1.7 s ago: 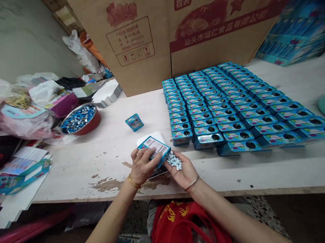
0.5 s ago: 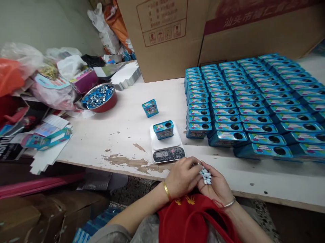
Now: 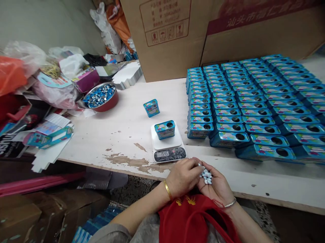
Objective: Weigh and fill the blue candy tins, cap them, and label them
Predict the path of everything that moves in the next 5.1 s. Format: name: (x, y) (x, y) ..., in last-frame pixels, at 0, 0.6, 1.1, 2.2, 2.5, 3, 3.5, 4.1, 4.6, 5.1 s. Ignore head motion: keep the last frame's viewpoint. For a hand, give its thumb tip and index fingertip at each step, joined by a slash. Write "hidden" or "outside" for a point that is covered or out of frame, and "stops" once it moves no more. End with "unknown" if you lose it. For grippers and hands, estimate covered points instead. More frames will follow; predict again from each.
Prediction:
blue candy tin: (165, 130) (193, 135) (201, 137) stops
blue candy tin: (151, 108) (151, 108) (155, 103) (167, 130) stops
handful of pale blue candies: (206, 176) (211, 170) (213, 171) (211, 178) (209, 178) (205, 175) (197, 162) (201, 162) (199, 156) (194, 152)
left hand: (203, 175)/(204, 171) (192, 140)/(195, 128) (171, 110)/(162, 93) (157, 127)/(155, 118) (150, 128)/(149, 124) (159, 133)/(157, 125) (192, 163)/(198, 156) (193, 156)/(198, 156) (189, 148)/(192, 149) (176, 127)/(178, 125)
right hand: (201, 165)/(198, 158) (208, 162)/(204, 158) (209, 163)/(206, 159) (207, 171)/(203, 165) (206, 171)/(201, 165) (202, 167)/(197, 162) (194, 151)/(193, 147) (200, 152)/(198, 145) (199, 147)/(196, 140) (196, 142)/(190, 136)

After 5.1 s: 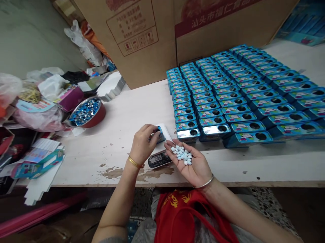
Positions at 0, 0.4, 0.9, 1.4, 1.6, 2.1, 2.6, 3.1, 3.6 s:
handful of pale blue candies: (182, 155) (201, 174) (202, 175) (198, 171) (199, 172) (208, 182) (206, 184) (198, 175) (197, 174)
left hand: (159, 133)/(161, 131) (195, 169)/(194, 165) (194, 169)/(197, 167) (154, 134)/(157, 130) (151, 136)/(152, 133) (207, 181)/(207, 183) (206, 182)/(206, 183) (168, 145)/(168, 143) (159, 135)/(156, 129)
right hand: (182, 145)/(175, 139) (194, 162)/(189, 154) (197, 166)/(193, 158) (196, 164)/(189, 157) (196, 165)/(189, 157) (195, 168)/(188, 161) (194, 169)/(188, 163) (194, 167)/(188, 162) (193, 165)/(188, 161)

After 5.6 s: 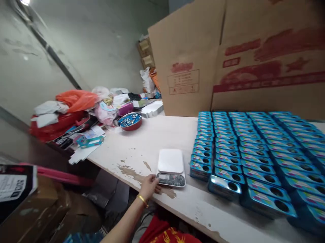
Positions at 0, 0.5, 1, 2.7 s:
white digital scale: (171, 167) (137, 157) (123, 140) (123, 140)
left hand: (161, 179)/(157, 178) (126, 165)/(123, 166) (139, 165)/(136, 159) (151, 169)/(148, 162)

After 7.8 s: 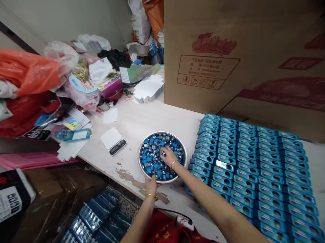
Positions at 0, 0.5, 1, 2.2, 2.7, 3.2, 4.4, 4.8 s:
red metal bowl of blue caps: (162, 157) (163, 156) (163, 150) stops
handful of blue caps: (164, 153) (170, 158) (172, 173) outside (258, 232) (252, 224) (254, 210) (250, 205)
left hand: (155, 175)/(153, 172) (155, 173)/(152, 172) (158, 166)/(158, 161) (205, 194)/(206, 192) (208, 193)/(202, 190) (211, 185)/(210, 184) (208, 175)/(206, 171) (210, 174)/(202, 171)
right hand: (159, 155)/(160, 151) (168, 147)/(166, 151) (165, 158)/(164, 166) (251, 219)/(249, 234) (244, 206)/(243, 221) (242, 208)/(235, 205) (247, 193)/(239, 195) (243, 188)/(236, 190)

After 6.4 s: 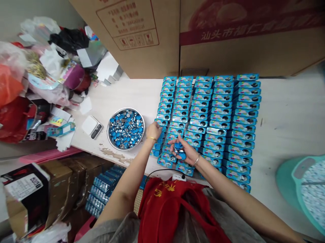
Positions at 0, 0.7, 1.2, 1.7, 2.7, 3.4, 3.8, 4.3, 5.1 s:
handful of blue caps: (179, 151) (180, 148) (180, 143) (182, 143) (179, 133) (180, 135) hidden hidden (185, 167)
left hand: (162, 128)/(160, 128) (178, 138)/(178, 136) (165, 122)/(160, 122) (184, 137)/(183, 135) (182, 124)/(179, 124) (168, 111)/(162, 111) (160, 162)/(153, 168) (167, 194)/(167, 193) (174, 161)/(176, 155)
right hand: (178, 135)/(171, 143) (179, 131)/(172, 145) (181, 126)/(176, 143) (181, 123)/(174, 137) (180, 120)/(178, 118) (177, 124)/(175, 125) (190, 186)/(198, 191) (193, 216)/(201, 219) (180, 156)/(179, 152)

